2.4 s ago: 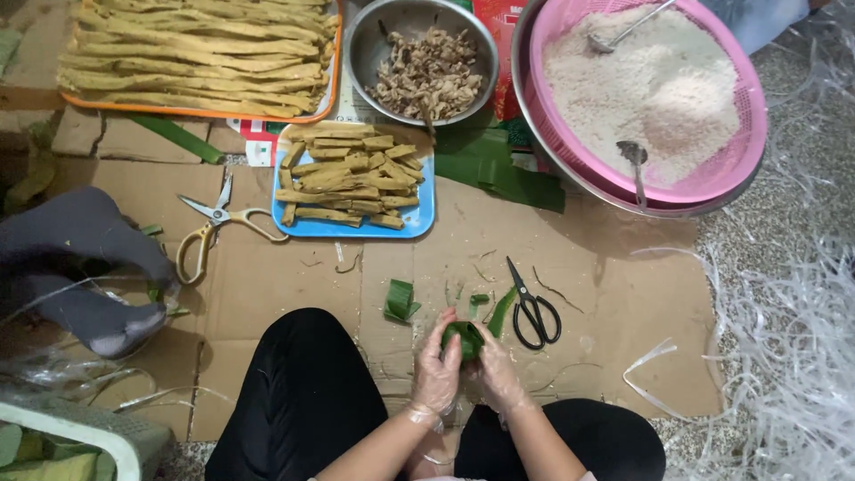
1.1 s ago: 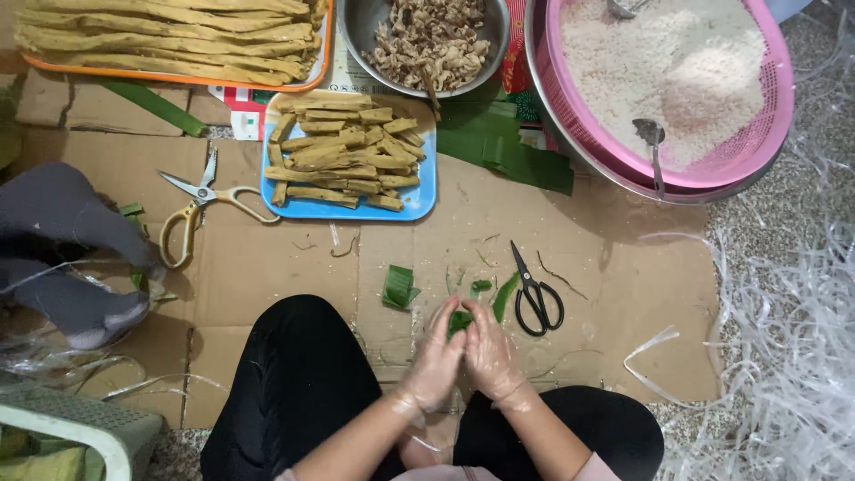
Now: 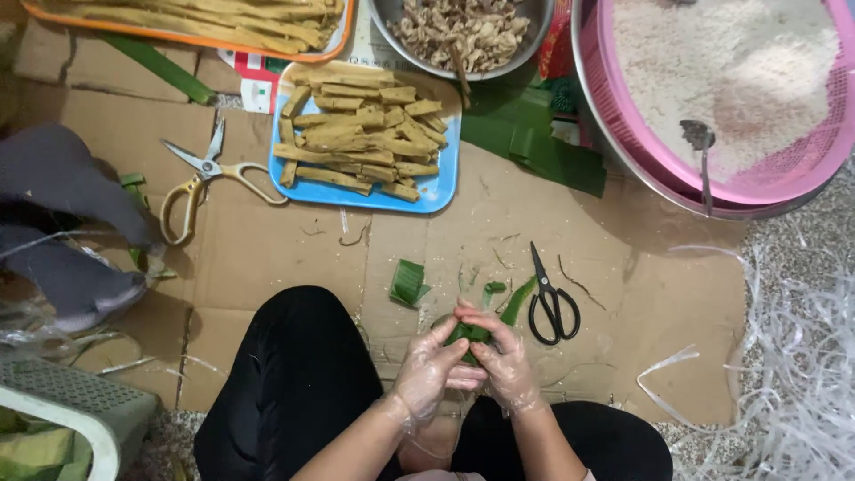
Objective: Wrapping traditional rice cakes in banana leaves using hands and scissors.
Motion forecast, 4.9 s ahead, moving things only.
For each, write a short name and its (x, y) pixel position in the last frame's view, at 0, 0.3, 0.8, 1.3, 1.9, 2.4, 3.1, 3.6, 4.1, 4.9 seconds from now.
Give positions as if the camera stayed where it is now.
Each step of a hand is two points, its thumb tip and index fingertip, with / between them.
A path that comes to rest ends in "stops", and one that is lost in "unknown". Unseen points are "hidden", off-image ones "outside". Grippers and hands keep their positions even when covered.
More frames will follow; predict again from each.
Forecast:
banana leaf strip: hidden hidden hidden (567, 153) (521, 217) (488, 352) (489, 350) (515, 338) (488, 345) (490, 346)
banana leaf strip: hidden hidden hidden hidden (510, 182) (525, 202) stops
left hand: (463, 346)/(456, 321) (461, 345)/(462, 317) (481, 347)/(467, 310) (473, 343)/(467, 313) (474, 335)/(471, 308) (472, 347)/(480, 315) (468, 349)/(474, 310) (483, 351)/(482, 307) (467, 345)/(475, 308) (474, 350)/(478, 308)
right hand: (468, 348)/(462, 324) (468, 348)/(462, 324) (490, 374)/(466, 337) (536, 187)/(563, 146) (529, 213)/(535, 210) (469, 374)/(478, 321) (474, 372)/(476, 334) (499, 345)/(494, 330) (479, 367)/(478, 331) (479, 368)/(483, 334)

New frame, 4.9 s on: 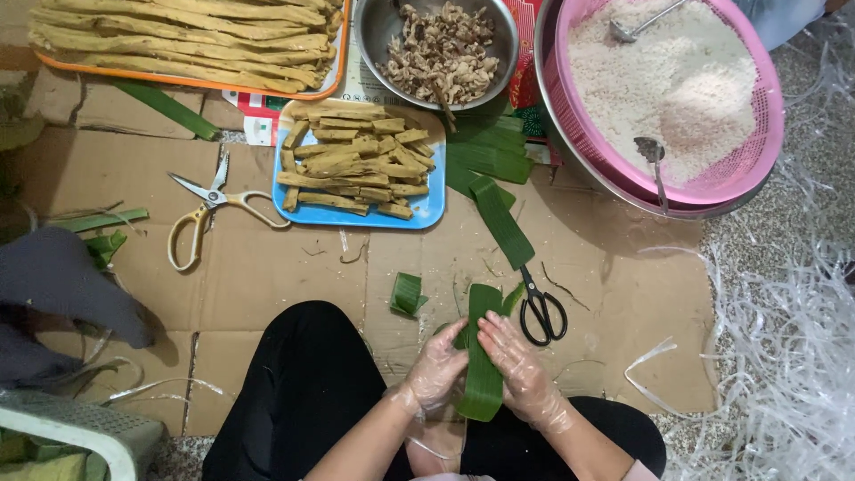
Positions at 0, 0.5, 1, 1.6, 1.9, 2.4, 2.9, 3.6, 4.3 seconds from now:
banana-leaf-wrapped rice cake: (465, 341) (468, 348) (480, 338) (484, 338) (484, 338) (476, 330) (480, 333) (470, 332) (471, 353)
banana leaf strip: (482, 351) (474, 337) (480, 324) (485, 334) (485, 335) (476, 324) (480, 329) (471, 328) (471, 352)
banana leaf strip: (502, 223) (502, 223) (502, 223) (502, 223) (502, 223) (502, 223) (502, 223) (502, 223) (485, 208)
left hand: (468, 359)/(467, 321) (472, 363)/(459, 311) (480, 366)/(451, 299) (481, 359)/(463, 290) (485, 361)/(487, 313) (476, 353)/(475, 308) (477, 354)/(478, 309) (471, 356)/(473, 309) (477, 370)/(462, 336)
right hand: (474, 371)/(476, 335) (493, 380)/(467, 332) (508, 365)/(478, 325) (528, 300)/(474, 316) (530, 306)/(464, 313) (489, 350)/(491, 336) (493, 356)/(496, 353) (581, 348)/(579, 350) (492, 241)/(503, 236)

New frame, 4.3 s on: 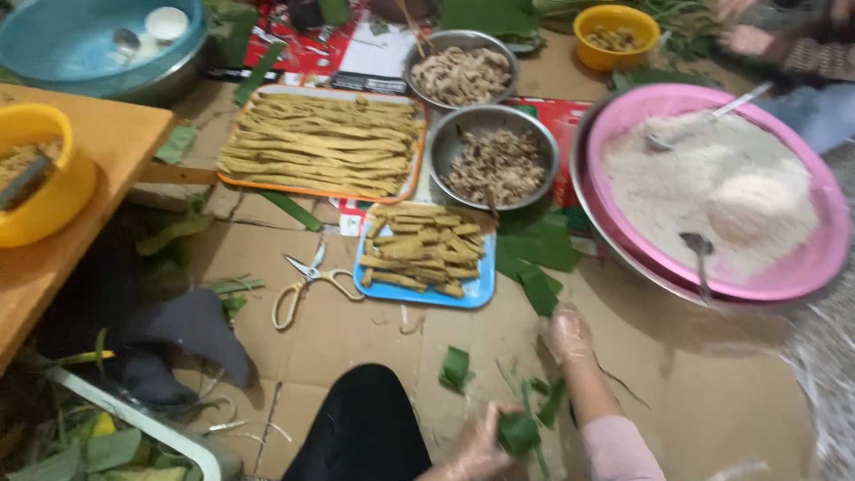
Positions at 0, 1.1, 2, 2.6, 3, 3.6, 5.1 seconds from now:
banana leaf strip: (538, 290) (551, 414) (514, 429) (519, 424) (515, 421) (510, 426) (522, 423)
left hand: (523, 450)/(509, 412) (525, 438)/(519, 397) (518, 420)/(519, 400) (518, 424)/(522, 402) (522, 425)/(521, 404) (519, 425)/(520, 404) (500, 474)/(490, 422)
right hand: (547, 322)/(559, 318) (568, 419)/(555, 387) (516, 429)/(520, 414) (519, 429)/(523, 413) (517, 425)/(518, 408) (504, 431)/(517, 403) (493, 432)/(518, 401)

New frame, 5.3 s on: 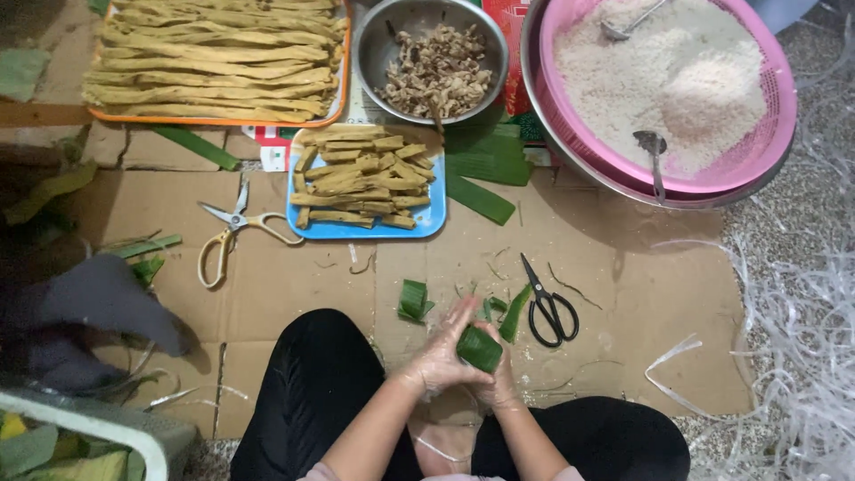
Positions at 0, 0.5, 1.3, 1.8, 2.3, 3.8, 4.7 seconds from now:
banana-leaf-wrapped rice cake: (478, 349) (487, 348) (486, 346) (484, 347) (481, 349) (482, 345) (463, 339)
banana leaf strip: (478, 347) (487, 347) (486, 344) (484, 345) (481, 348) (482, 344) (463, 337)
left hand: (487, 390)/(480, 302) (500, 368)/(494, 327) (496, 368)/(493, 337) (495, 369)/(491, 336) (496, 379)/(494, 332) (484, 340)/(491, 322) (493, 349)/(462, 312)
right hand: (454, 361)/(469, 330) (479, 366)/(490, 327) (511, 354)/(511, 358) (509, 354)/(510, 357) (535, 361)/(540, 363) (464, 353)/(471, 324) (503, 381)/(505, 348)

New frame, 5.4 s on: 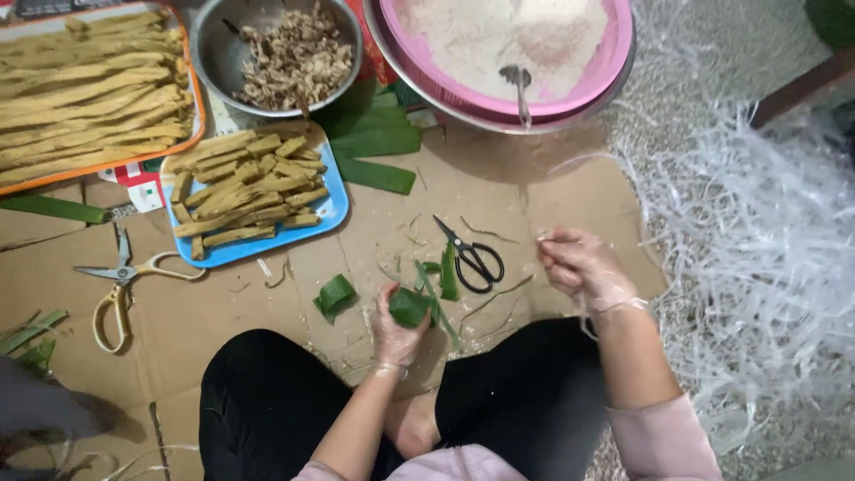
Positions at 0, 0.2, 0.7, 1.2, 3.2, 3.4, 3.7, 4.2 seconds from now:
banana-leaf-wrapped rice cake: (407, 307) (418, 310) (407, 309) (391, 307) (458, 283) (457, 289) (449, 295) (444, 295)
banana leaf strip: (407, 307) (418, 310) (407, 309) (391, 307) (459, 282) (458, 288) (449, 294) (445, 295)
white plastic string: (583, 297) (581, 261) (567, 230) (557, 206) stops
left hand: (432, 314)/(397, 283) (435, 322)/(405, 283) (428, 318)/(397, 282) (415, 313)/(388, 284) (457, 302)/(440, 266) (454, 302)/(439, 275) (455, 305)/(433, 277) (453, 313)/(431, 276)
right hand: (547, 242)/(544, 240) (514, 255)/(513, 248) (657, 249)/(653, 264) (607, 290)/(603, 298) (633, 265)/(664, 272) (672, 285)/(707, 295) (682, 293)/(687, 288) (619, 291)/(624, 299)

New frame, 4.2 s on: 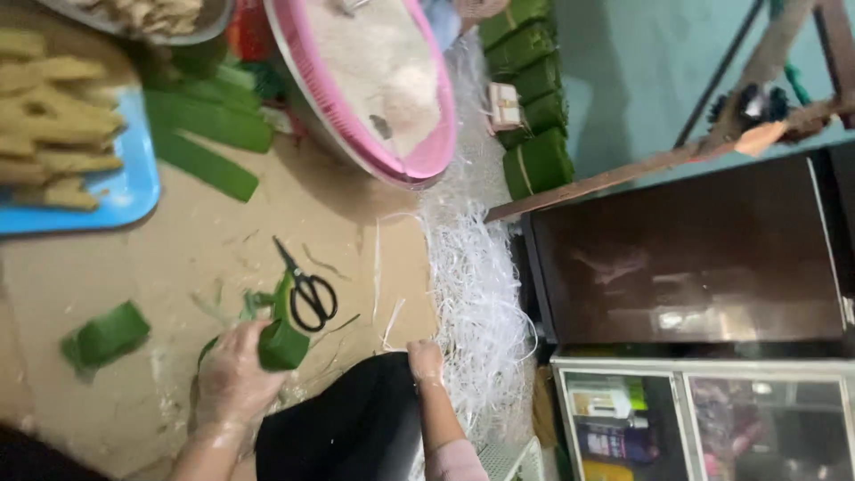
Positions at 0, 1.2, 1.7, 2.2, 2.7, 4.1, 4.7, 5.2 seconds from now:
banana-leaf-wrapped rice cake: (281, 345) (307, 325) (311, 328) (318, 325) (316, 326) (223, 337) (218, 336) (228, 315)
banana leaf strip: (282, 345) (309, 324) (312, 328) (319, 325) (316, 326) (223, 337) (218, 336) (228, 315)
white plastic string: hidden hidden hidden hidden hidden hidden (440, 306) (388, 242)
left hand: (287, 367)/(267, 321) (316, 340)/(298, 304) (322, 341)/(301, 309) (330, 342)/(305, 305) (320, 339)/(305, 303) (243, 354)/(218, 314) (243, 346)/(211, 313) (254, 336)/(219, 293)
right hand: (412, 344)/(412, 351) (424, 333)/(425, 336) (430, 333)/(431, 335) (437, 327)/(442, 332) (436, 325)/(440, 326) (482, 339)/(483, 336) (366, 315)/(355, 302) (289, 243)/(293, 207)

